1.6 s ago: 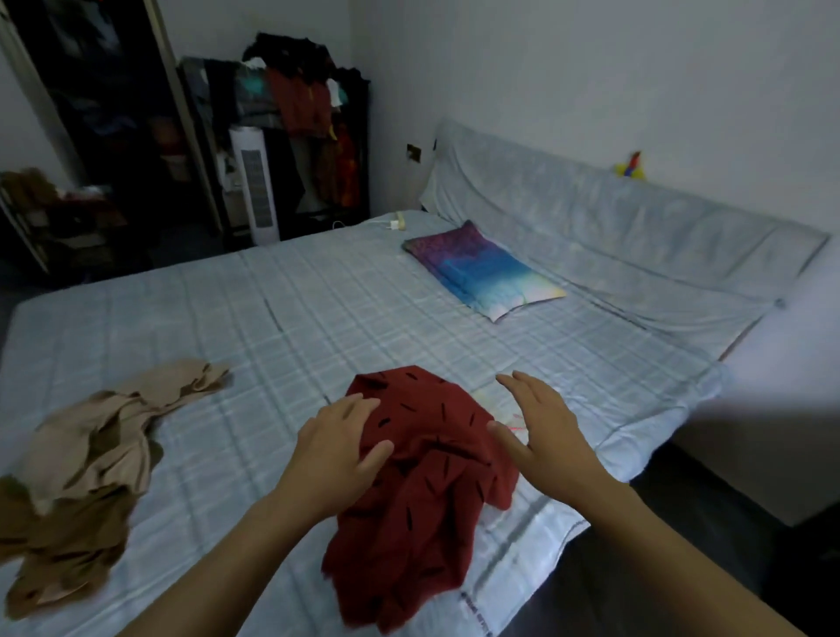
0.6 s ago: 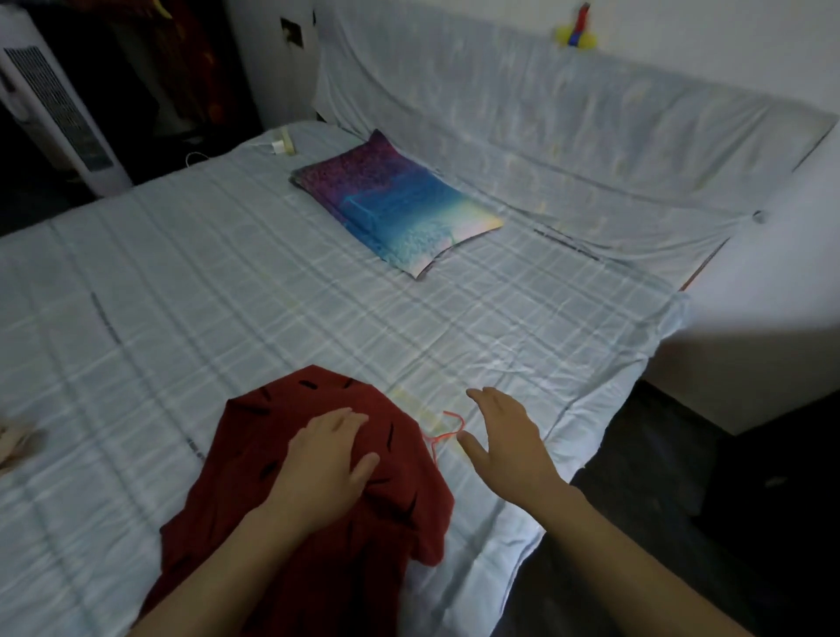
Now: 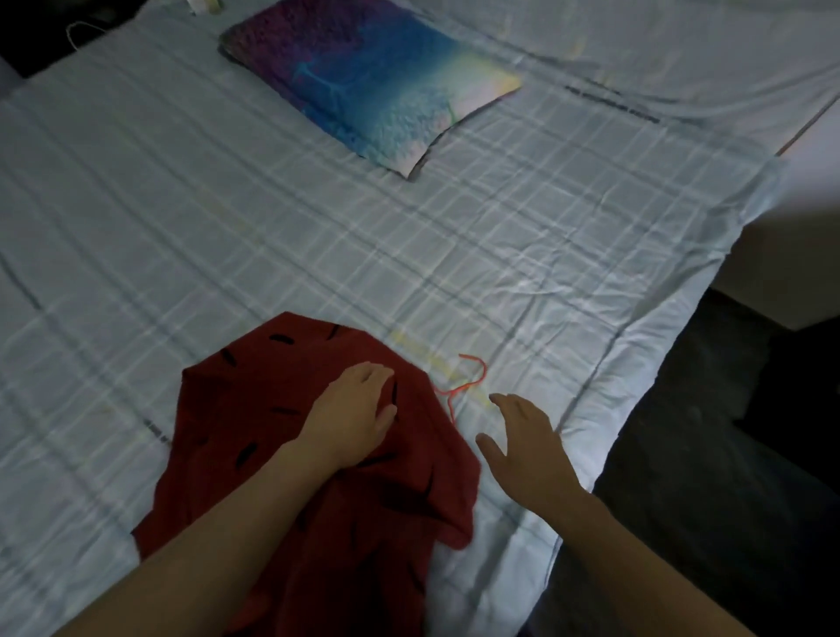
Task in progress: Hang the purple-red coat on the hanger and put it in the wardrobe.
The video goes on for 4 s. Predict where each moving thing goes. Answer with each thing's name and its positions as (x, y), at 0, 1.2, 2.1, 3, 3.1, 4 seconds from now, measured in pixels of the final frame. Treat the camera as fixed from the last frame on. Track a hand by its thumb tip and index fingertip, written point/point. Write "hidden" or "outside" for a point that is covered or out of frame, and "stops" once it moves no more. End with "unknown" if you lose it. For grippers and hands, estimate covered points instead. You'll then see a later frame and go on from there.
red coat on an orange hanger: (348, 519) (358, 493) (351, 443) hidden hidden hidden
left hand: (394, 403)/(389, 363) (378, 367)/(384, 358) (0, 159)/outside unknown
right hand: (478, 433)/(492, 392) (455, 445)/(475, 444) (493, 215)/(559, 249) unknown

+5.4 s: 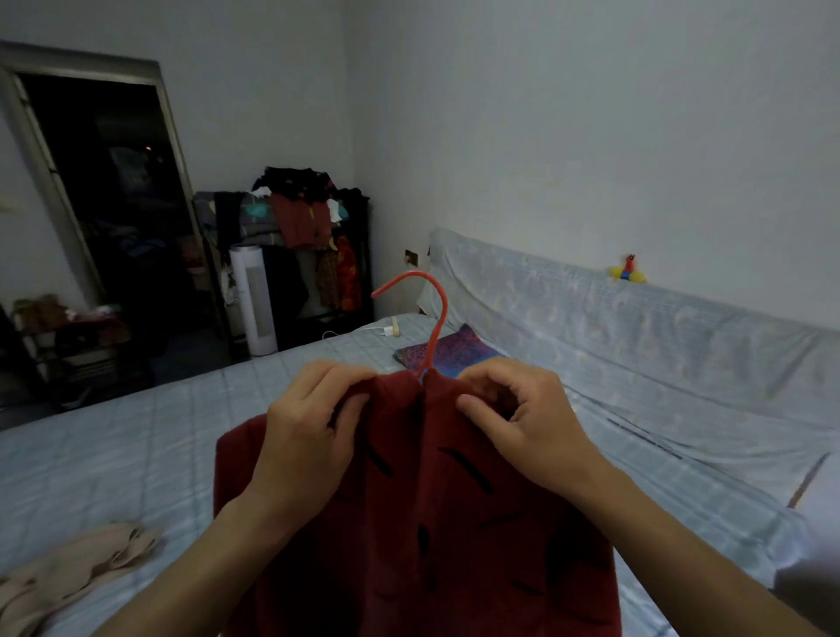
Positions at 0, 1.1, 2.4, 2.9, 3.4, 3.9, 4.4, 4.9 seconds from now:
red coat on an orange hanger: (420, 519) outside hidden hidden hidden hidden hidden hidden
left hand: (359, 391)/(370, 374) outside unknown
right hand: (459, 396)/(459, 391) outside unknown

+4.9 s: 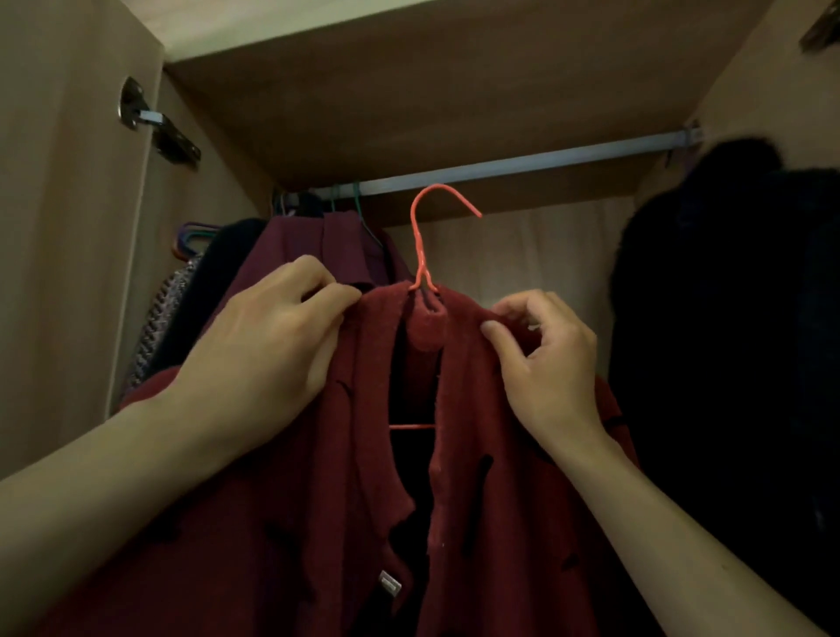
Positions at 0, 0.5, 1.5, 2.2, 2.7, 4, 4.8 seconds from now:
red coat on an orange hanger: (387, 486) (393, 382) (366, 300) (370, 383) outside stops
left hand: (340, 314)/(353, 293) (371, 283)/(384, 268) (358, 219)/(356, 216) (363, 333)/(355, 289) (333, 363)/(328, 316) (412, 451)/(400, 397) (563, 581)/(524, 506)
right hand: (487, 322)/(492, 319) (460, 289)/(465, 287) (383, 234)/(385, 234) (391, 325)/(406, 302) (355, 375)/(377, 343) (461, 443)/(477, 410) (704, 599)/(707, 509)

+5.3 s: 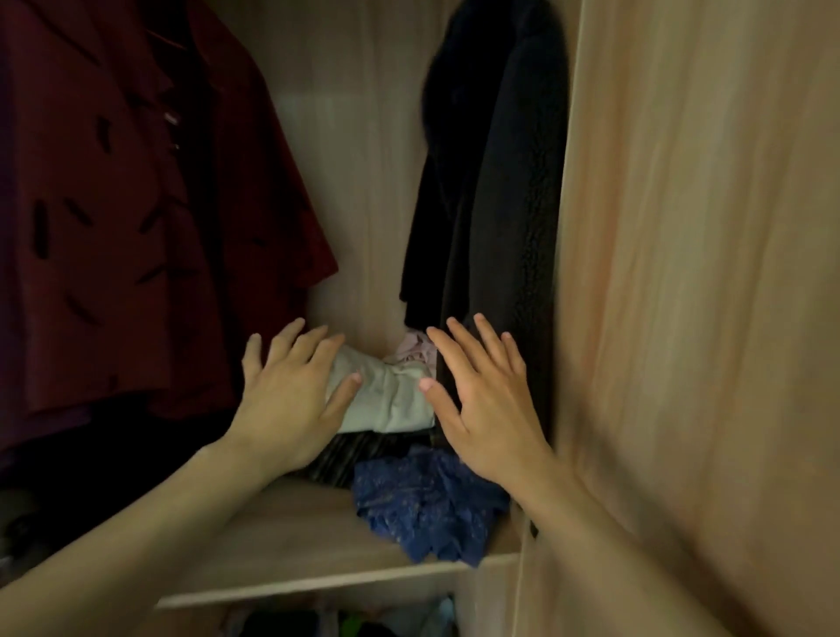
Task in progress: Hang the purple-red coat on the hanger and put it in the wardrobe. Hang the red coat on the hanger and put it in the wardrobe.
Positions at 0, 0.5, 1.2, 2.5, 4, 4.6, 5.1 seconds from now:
left hand: (356, 369)/(341, 335) (408, 492)/(413, 445) unknown
right hand: (423, 374)/(432, 328) (483, 509)/(499, 437) unknown

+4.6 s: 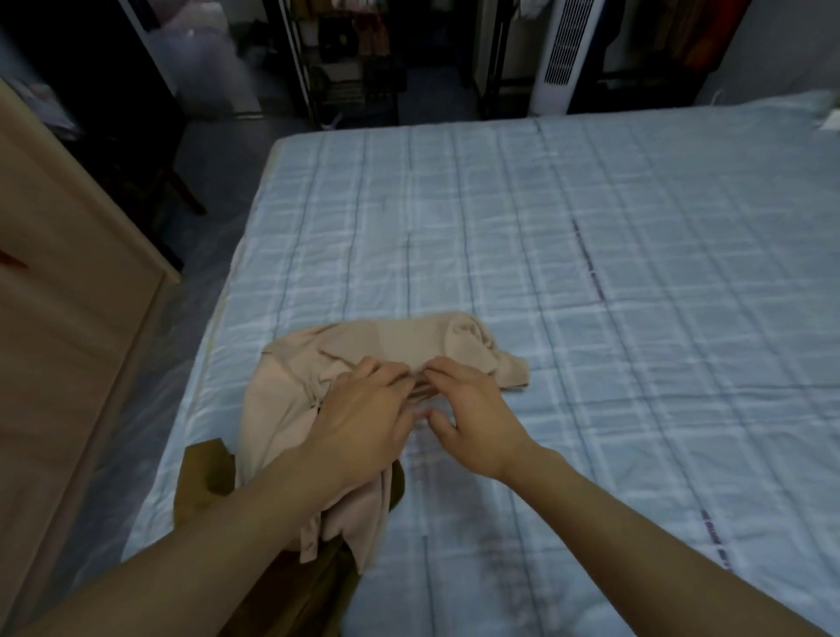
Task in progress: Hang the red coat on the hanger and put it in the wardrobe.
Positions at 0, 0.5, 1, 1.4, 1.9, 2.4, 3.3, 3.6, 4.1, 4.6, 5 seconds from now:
beige long-sleeved shirt: (361, 352) outside hidden hidden hidden hidden hidden hidden hidden hidden hidden
left hand: (422, 402)/(425, 379) outside/(488, 468) unknown
right hand: (430, 409)/(416, 382) (545, 575)/(511, 437) unknown

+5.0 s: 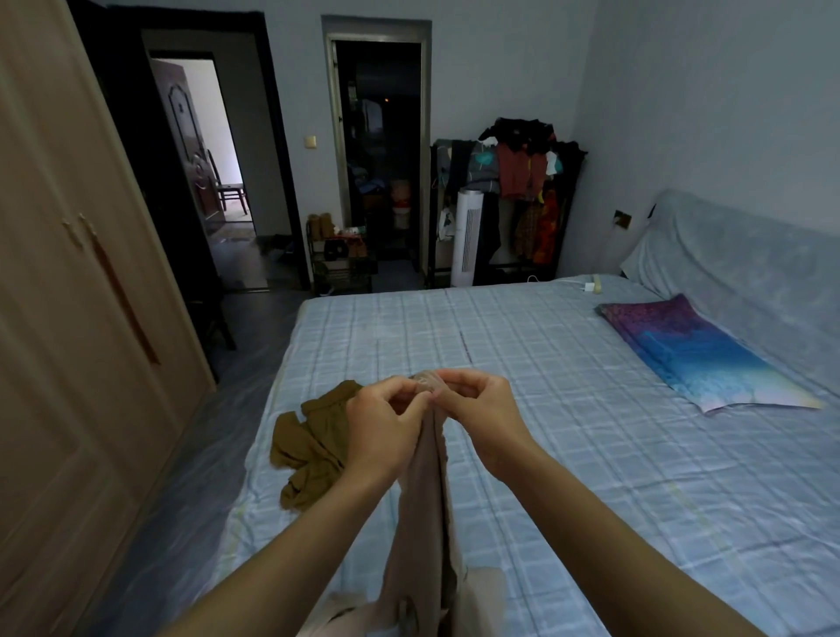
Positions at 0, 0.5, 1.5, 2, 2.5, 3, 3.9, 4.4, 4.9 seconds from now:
beige long-sleeved shirt: (424, 525) (434, 515) (458, 480) (428, 355) (410, 362) (401, 349) (482, 224) (451, 342) (423, 509)
left hand: (433, 390)/(436, 389) (385, 395)/(401, 391) (389, 393)/(385, 398) (372, 148)/(360, 120) (330, 156)/(324, 145) (335, 163)/(341, 156) (428, 169)/(431, 164) (402, 313)/(409, 310) (379, 550)/(379, 549)
right hand: (425, 386)/(426, 379) (464, 383)/(451, 372) (537, 357)/(524, 343) (562, 169)/(562, 154) (542, 159)/(542, 159) (538, 190)/(536, 190) (529, 158)/(529, 156) (514, 313)/(511, 305) (512, 546)/(501, 536)

